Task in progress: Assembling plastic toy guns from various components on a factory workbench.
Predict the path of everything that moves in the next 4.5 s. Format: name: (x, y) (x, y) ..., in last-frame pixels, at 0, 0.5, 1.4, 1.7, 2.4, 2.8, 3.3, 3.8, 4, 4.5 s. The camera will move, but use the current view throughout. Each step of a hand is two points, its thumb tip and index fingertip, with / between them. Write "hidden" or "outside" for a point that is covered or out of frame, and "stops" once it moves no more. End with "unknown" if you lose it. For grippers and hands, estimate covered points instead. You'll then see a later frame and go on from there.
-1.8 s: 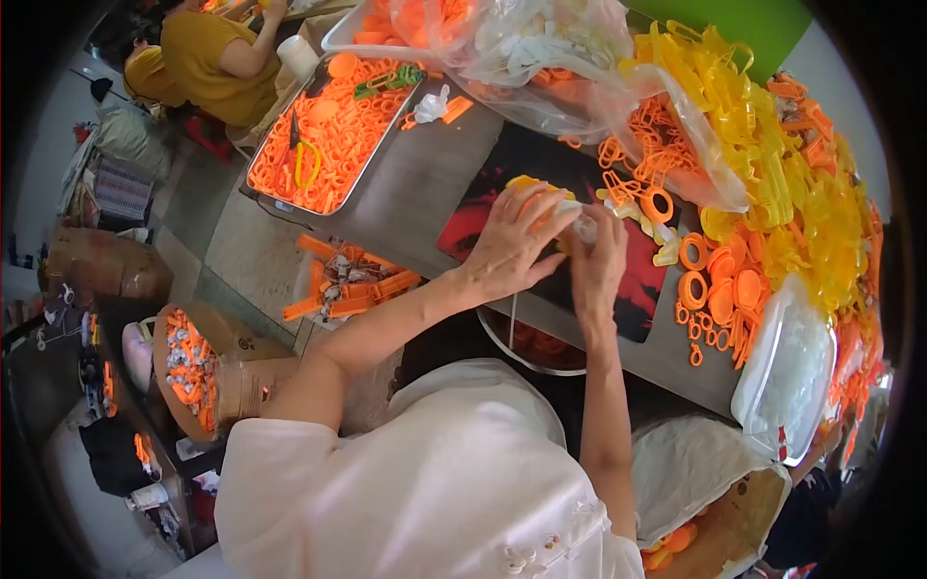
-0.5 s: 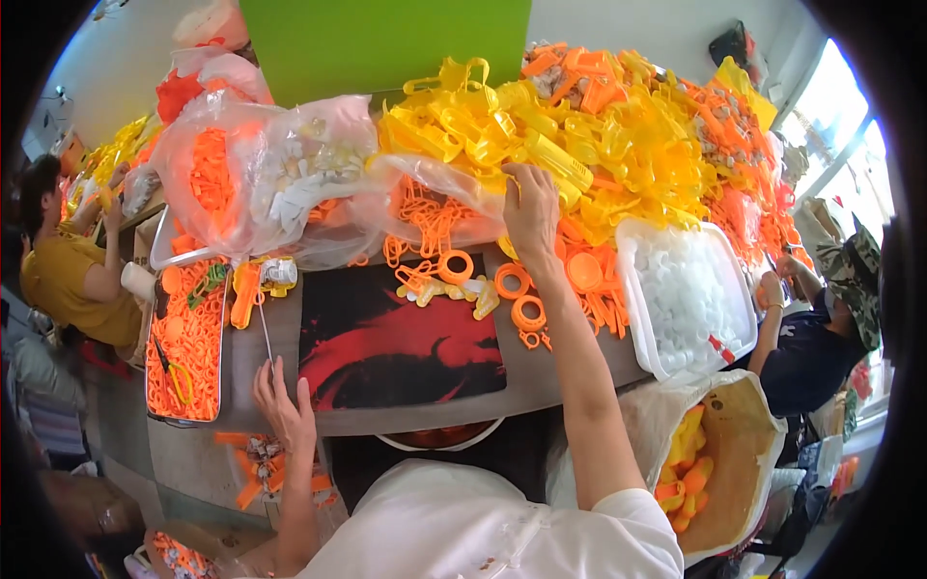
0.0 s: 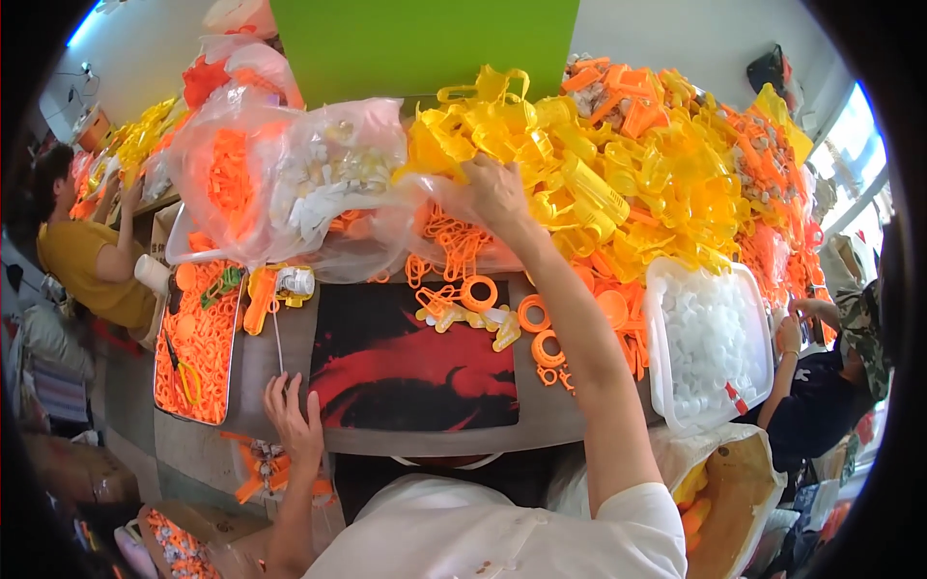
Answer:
yellow toy gun half shell: hidden hidden hidden hidden (678, 100) (388, 324) (381, 324) (379, 327) (382, 324) (373, 341)
white motor mechanism with tube: hidden hidden hidden hidden hidden hidden hidden hidden (262, 429) (259, 467)
left hand: (309, 395)/(295, 380) (299, 399)/(286, 384) (295, 400)/(281, 385) (299, 402)/(285, 387) (317, 389)/(298, 372) (314, 433)/(312, 426) (269, 444)/(268, 433) (263, 387)/(252, 372) (268, 431)/(257, 417) (252, 470)/(251, 456)
right hand: (463, 184)/(466, 180) (548, 140)/(554, 124) (571, 120)/(574, 99) (704, 191)/(710, 189) (714, 129)/(709, 125) (417, 323)/(427, 298) (409, 361)/(406, 338) (410, 363)/(404, 344) (413, 361)/(407, 345) (375, 405)/(361, 399)

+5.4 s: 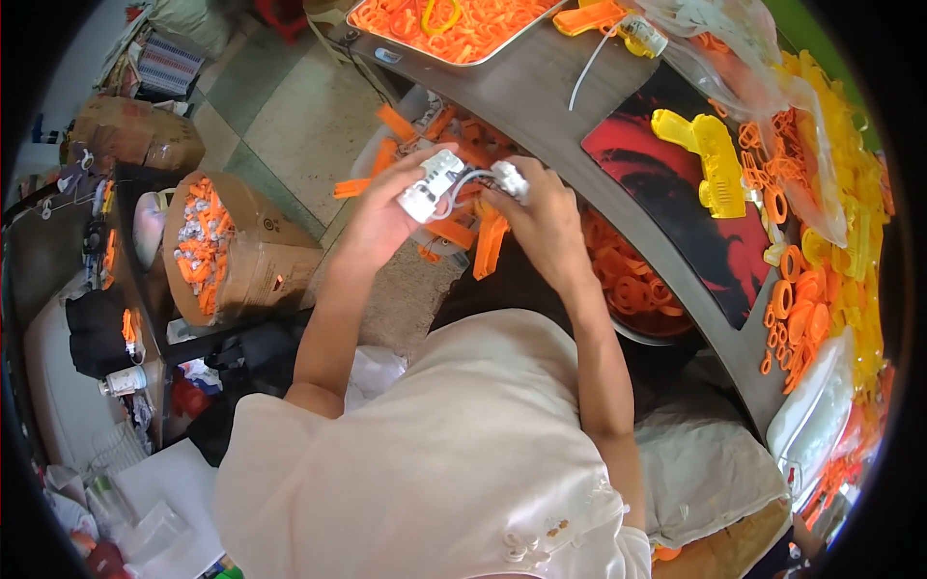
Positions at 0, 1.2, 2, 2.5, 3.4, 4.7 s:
yellow toy gun half shell: (708, 151) (708, 151) (708, 151) (708, 151) (704, 151) (741, 168)
white motor mechanism with tube: (433, 185) (444, 167) (584, 205) (604, 287) (714, 243) (719, 248)
long orange grip insert: (490, 242) (496, 228) (538, 228) (591, 287) (772, 288) (772, 288)
left hand: (418, 166)/(448, 148) (439, 149)/(468, 125) (522, 188)/(531, 173) (617, 218)/(628, 198) (692, 152)/(679, 128) (702, 169)/(711, 152)
right hand: (492, 193)/(508, 168) (520, 216)/(532, 191) (580, 218)/(588, 197) (601, 241)/(600, 181) (708, 190)/(704, 192) (711, 216)/(709, 222)

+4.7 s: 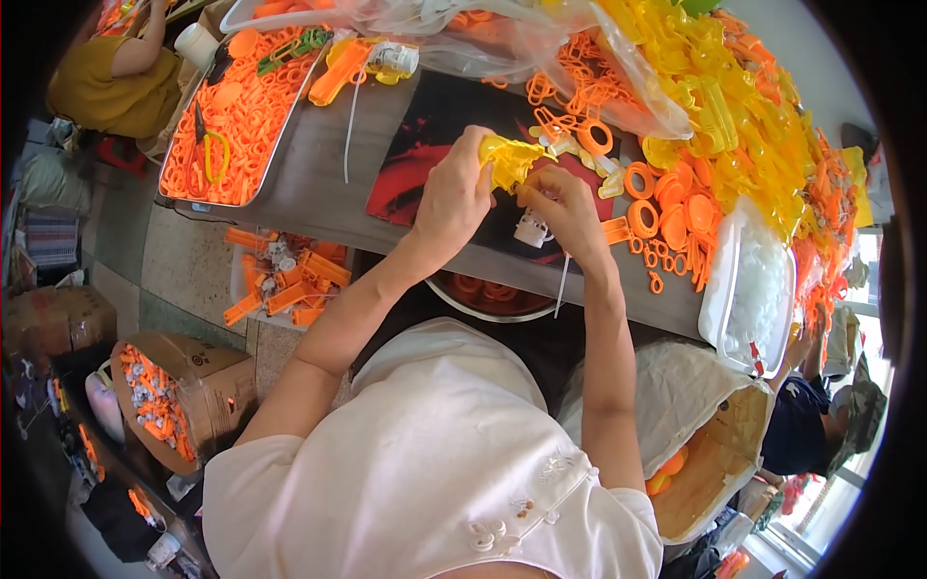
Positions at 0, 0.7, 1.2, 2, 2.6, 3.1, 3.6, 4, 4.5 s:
yellow toy gun half shell: (505, 156) (486, 146) (496, 146) (481, 134) (481, 134) (481, 134) (525, 160) (530, 154) (524, 151)
white motor mechanism with tube: (533, 227) (511, 209) (506, 199) (506, 199) (506, 199) (495, 168) (530, 215) (529, 215) (539, 223)
long orange grip insert: (614, 230) (614, 230) (568, 224) (581, 179) (465, 165) (443, 146) (494, 176) (504, 177) (506, 178)
left hand: (489, 161)/(492, 141) (475, 154)/(472, 135) (489, 163)/(483, 165) (521, 156)/(507, 149) (449, 152)/(438, 131) (450, 167)/(443, 125) (485, 193)/(493, 152) (497, 193)/(504, 155) (497, 197)/(508, 158)
right hand: (522, 195)/(525, 198) (498, 170)/(513, 166) (588, 247)/(598, 210) (621, 194)/(594, 192) (455, 195)/(483, 196) (482, 163)/(511, 147) (529, 194)/(537, 178) (530, 181)/(534, 159) (534, 174)/(527, 153)

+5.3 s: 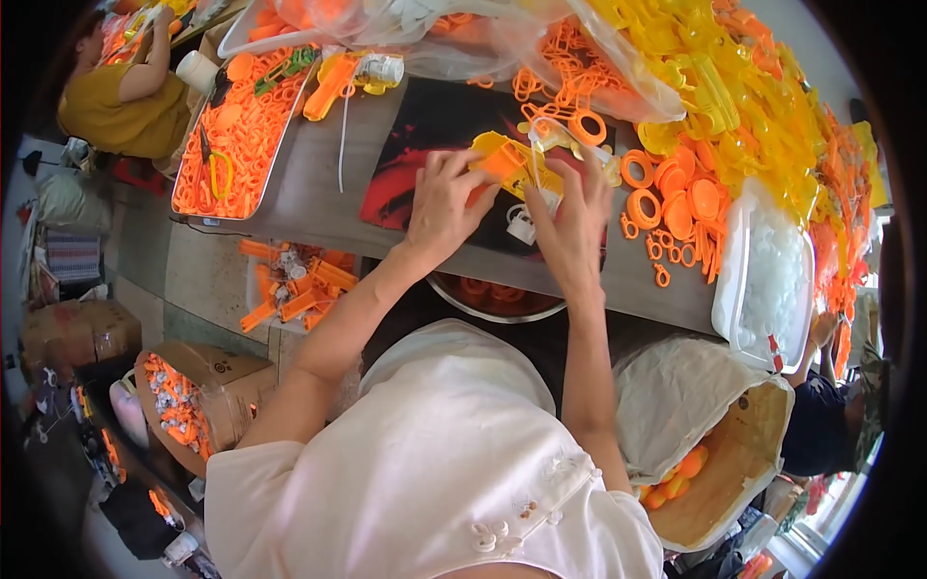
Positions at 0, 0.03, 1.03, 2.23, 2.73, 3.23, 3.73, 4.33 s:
yellow toy gun half shell: (513, 161) (509, 157) (502, 176) (516, 181) (523, 191) (523, 193) (524, 199) (531, 189)
white motor mechanism with tube: (526, 223) (526, 223) (547, 188) (504, 166) (503, 157) (502, 156) (507, 157) (489, 137)
long orange grip insert: (495, 166) (493, 165) (485, 170) hidden hidden hidden hidden (436, 190)
left hand: (492, 187)/(492, 171) (491, 180)/(491, 165) (508, 193)/(505, 184) (483, 177)/(506, 144) (495, 169)/(508, 137) (495, 168)/(507, 136) (499, 170)/(510, 137) (480, 154)/(489, 118)
right hand: (539, 194)/(550, 166) (547, 198)/(557, 169) (566, 170)/(557, 190) (561, 180)/(563, 171) (511, 173)/(522, 169) (500, 171)/(513, 163) (533, 198)/(550, 161) (497, 197)/(542, 137)

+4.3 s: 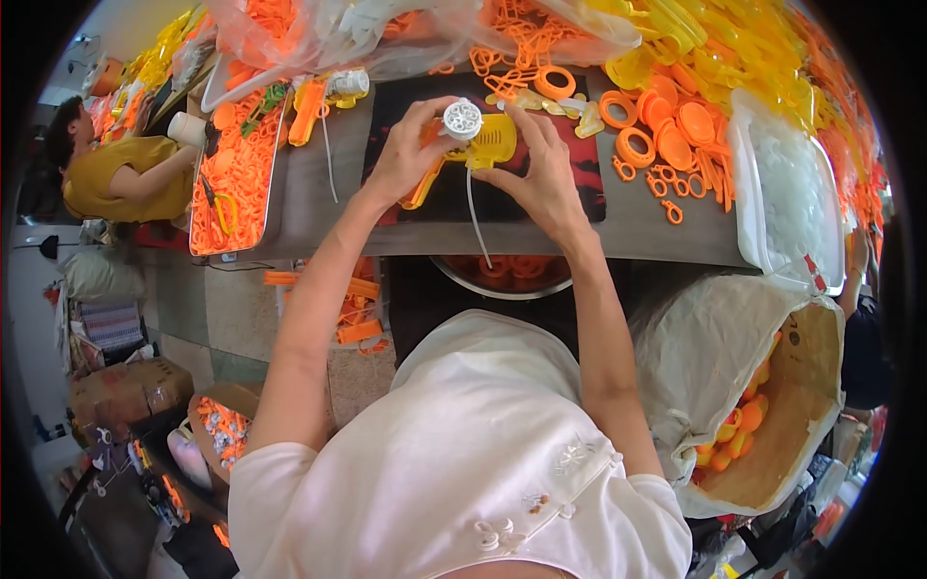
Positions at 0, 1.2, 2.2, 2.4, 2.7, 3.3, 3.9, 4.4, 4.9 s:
yellow toy gun half shell: (478, 142) (463, 143) (474, 142) (471, 143) (466, 142) (459, 141) (445, 150) (448, 142) (449, 142)
white motor mechanism with tube: (461, 119) (496, 120) (497, 130) (497, 130) (497, 130) (497, 130) (475, 132) stops
long orange grip insert: (424, 181) (419, 178) (454, 179) (452, 178) (452, 179) (444, 178) (428, 169) (440, 140) (432, 147)
small orange ring trigger: hidden hidden (535, 175) (527, 165) (464, 163) (457, 153) (444, 162) stops
left hand: (457, 137)/(456, 101) (477, 137)/(491, 105) (456, 149)/(459, 130) (455, 148)/(458, 130) (456, 145)/(462, 130) (467, 146)/(459, 127) (461, 142)/(458, 126) (460, 157)/(473, 148) (456, 151)/(473, 134)
right hand: (484, 174)/(509, 104) (474, 162)/(511, 91) (542, 194)/(547, 186) (531, 188)/(538, 177) (473, 180)/(476, 161) (492, 179)/(482, 160) (493, 149)/(482, 115) stops

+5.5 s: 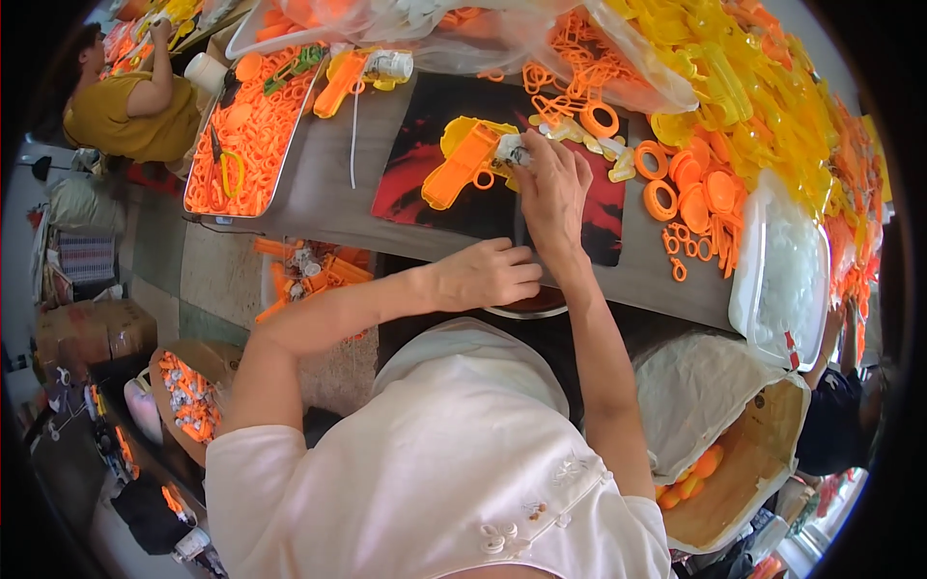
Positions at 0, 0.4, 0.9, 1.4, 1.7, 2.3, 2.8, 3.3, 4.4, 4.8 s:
yellow toy gun half shell: (471, 149) (471, 149) (471, 149) (482, 155) (503, 150) (354, 108) (351, 99) stops
white motor mechanism with tube: (513, 151) (513, 149) (507, 147) (516, 151) (526, 150) (378, 97) stops
small orange ring trigger: (482, 178) (482, 178) (482, 178) (480, 175) (429, 153) (346, 124) stops
left hand: (512, 292)/(527, 286) (389, 67)/(400, 73) (394, 46)/(389, 48) (496, 160)/(507, 145) (513, 184)/(517, 152) (345, 128)/(353, 98) (407, 200)/(415, 182) (419, 218)/(423, 203) (410, 220)/(417, 208) (408, 217)/(416, 206)
right hand: (522, 169)/(528, 135) (522, 167)/(528, 135) (518, 167)/(522, 139) (520, 169)/(529, 134) (528, 170)/(531, 135) (478, 162)/(476, 140) (705, 121)/(710, 106) (680, 57)/(691, 36) (762, 76)/(771, 78) (763, 63)/(759, 68)

